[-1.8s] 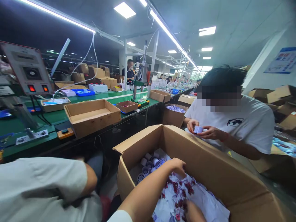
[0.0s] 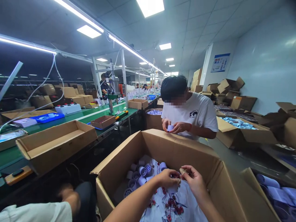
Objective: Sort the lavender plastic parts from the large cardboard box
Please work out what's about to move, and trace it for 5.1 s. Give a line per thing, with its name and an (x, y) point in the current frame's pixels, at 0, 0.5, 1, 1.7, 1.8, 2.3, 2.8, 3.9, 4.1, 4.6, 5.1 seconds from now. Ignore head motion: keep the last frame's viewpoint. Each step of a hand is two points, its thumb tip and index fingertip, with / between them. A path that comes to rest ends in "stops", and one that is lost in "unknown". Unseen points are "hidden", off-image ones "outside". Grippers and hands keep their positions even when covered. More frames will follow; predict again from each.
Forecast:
lavender plastic cup housing: hidden hidden hidden hidden hidden (179, 170) (167, 160) (169, 164) stops
small red wired component: (181, 176) (181, 174) (182, 171) (184, 168) (188, 167) (195, 164) (183, 167) (179, 175) (180, 176) (177, 177) (181, 175)
left hand: (179, 182)/(181, 180) (177, 179)/(178, 178) (182, 176)/(183, 169) (183, 171)/(183, 172) (185, 173)/(184, 172) (187, 181)/(180, 163) (166, 168)/(170, 157) (166, 171)/(174, 163) (168, 172)/(174, 165) (167, 173)/(176, 167) (165, 172)/(174, 163)
right hand: (179, 169)/(181, 169) (182, 168)/(183, 169) (180, 169)/(179, 173) (187, 166)/(188, 166) (189, 165)/(190, 164) (196, 162)/(195, 160) (183, 170)/(182, 166) (181, 178)/(173, 173) (182, 178)/(173, 173) (179, 181)/(172, 177) (180, 177)/(174, 173)

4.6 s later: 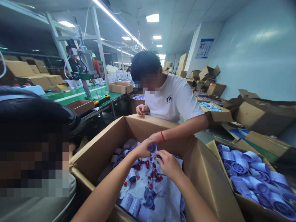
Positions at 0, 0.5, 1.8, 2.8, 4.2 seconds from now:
lavender plastic cup housing: (152, 148) (151, 147) (159, 153) (162, 157) (163, 157)
left hand: (149, 153)/(158, 148) (148, 153)/(156, 144) (154, 160)/(165, 148) (155, 165)/(163, 157) (157, 161)/(168, 153)
right hand: (160, 159)/(153, 157) (161, 155)/(155, 153) (161, 154)/(157, 153) (164, 158)/(160, 150) (165, 156)/(162, 150)

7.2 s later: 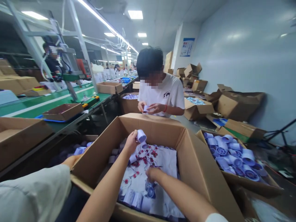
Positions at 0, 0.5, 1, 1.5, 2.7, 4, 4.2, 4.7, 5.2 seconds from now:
lavender plastic cup housing: (141, 136) (137, 133) (142, 136) (147, 149) (148, 145) (148, 140) (145, 140) (148, 139) (150, 140)
small red wired component: hidden hidden hidden (156, 150) (162, 144) (164, 143) (164, 143) (156, 147) (154, 148)
left hand: (140, 131)/(140, 135) (134, 125)/(134, 129) (148, 137)/(142, 132) (151, 152)/(152, 144) (148, 143)/(154, 134) (151, 146)/(150, 135) (146, 133)/(146, 135) (147, 132)/(149, 134) (148, 132)/(150, 134)

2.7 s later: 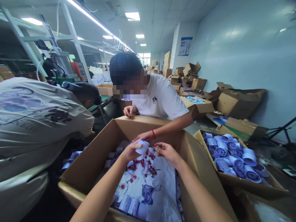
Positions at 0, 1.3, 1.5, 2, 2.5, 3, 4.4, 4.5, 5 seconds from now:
lavender plastic cup housing: (142, 147) (143, 142) (140, 142) (143, 141) (145, 142) (148, 145) (151, 147) stops
small red wired component: (157, 146) (158, 145) (158, 146) (150, 150) (149, 151) (151, 150) (152, 148) (152, 149) hidden
left hand: (142, 146)/(149, 136) (146, 148)/(145, 137) (141, 135)/(141, 137) (142, 134)/(144, 136) (143, 134)/(145, 136) (148, 138)/(150, 138) (152, 139)/(153, 145) stops
right hand: (155, 147)/(155, 147) (158, 145)/(158, 145) (158, 145)/(158, 145) (148, 153)/(148, 151) (147, 154)/(147, 152) (149, 153)/(147, 151) (155, 150)/(149, 148) (155, 151)/(149, 148) (158, 151)/(154, 147)

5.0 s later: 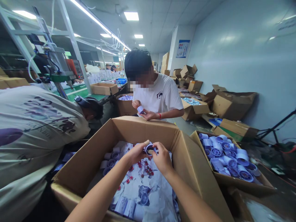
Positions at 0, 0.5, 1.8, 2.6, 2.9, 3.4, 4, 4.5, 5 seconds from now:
lavender plastic cup housing: (149, 149) (152, 150) (154, 152) (150, 150) (152, 151) (153, 153) (153, 153) (179, 139) (225, 179)
left hand: (151, 140)/(151, 147) (152, 142)/(153, 148) (156, 145)/(156, 149) (152, 141)/(152, 148) (155, 143)/(155, 150) (156, 146)/(156, 150) (156, 145)/(155, 150) (150, 142)/(149, 142) (146, 161)/(141, 163)
right hand: (155, 152)/(151, 148) (156, 152)/(151, 146) (153, 152)/(151, 147) (150, 147)/(149, 144) (151, 150)/(150, 147) (153, 152)/(152, 144) (152, 151)/(151, 145) (180, 141)/(178, 134) (224, 174)/(207, 164)

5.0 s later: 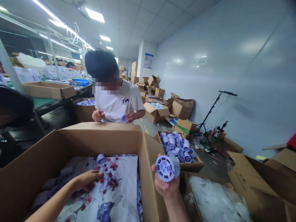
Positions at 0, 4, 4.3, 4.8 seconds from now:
small red wired component: hidden (107, 159) (113, 152) (114, 156)
right hand: (166, 164)/(157, 159) (106, 162)/(105, 165) (111, 148)/(111, 150) (112, 150)/(115, 147)

